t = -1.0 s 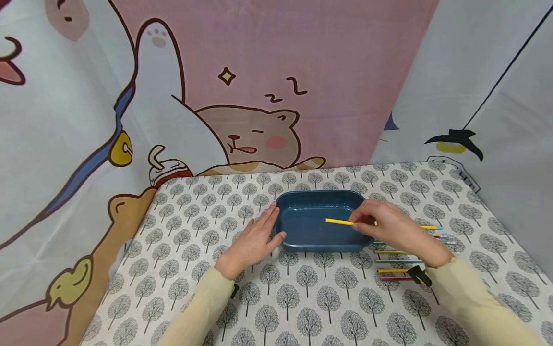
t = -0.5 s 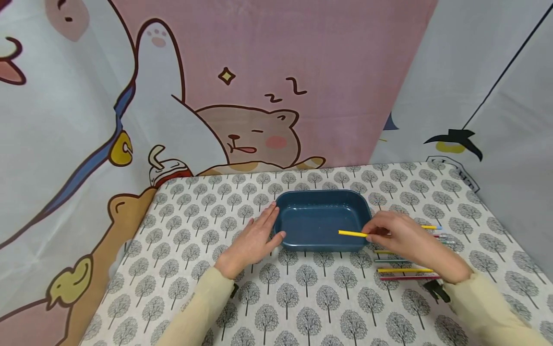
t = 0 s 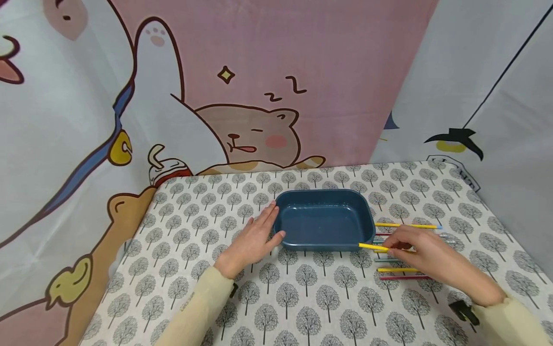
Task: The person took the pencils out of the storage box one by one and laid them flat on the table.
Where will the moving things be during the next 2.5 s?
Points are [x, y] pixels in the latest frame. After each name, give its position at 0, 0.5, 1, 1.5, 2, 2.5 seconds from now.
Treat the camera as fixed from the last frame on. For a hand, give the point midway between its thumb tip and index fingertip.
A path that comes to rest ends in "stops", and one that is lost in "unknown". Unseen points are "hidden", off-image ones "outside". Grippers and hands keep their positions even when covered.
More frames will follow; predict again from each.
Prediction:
yellow pencil: [385, 249] [397, 265] [406, 276] [411, 284] stops
right hand: [393, 253] [404, 268] [414, 278] [416, 288] stops

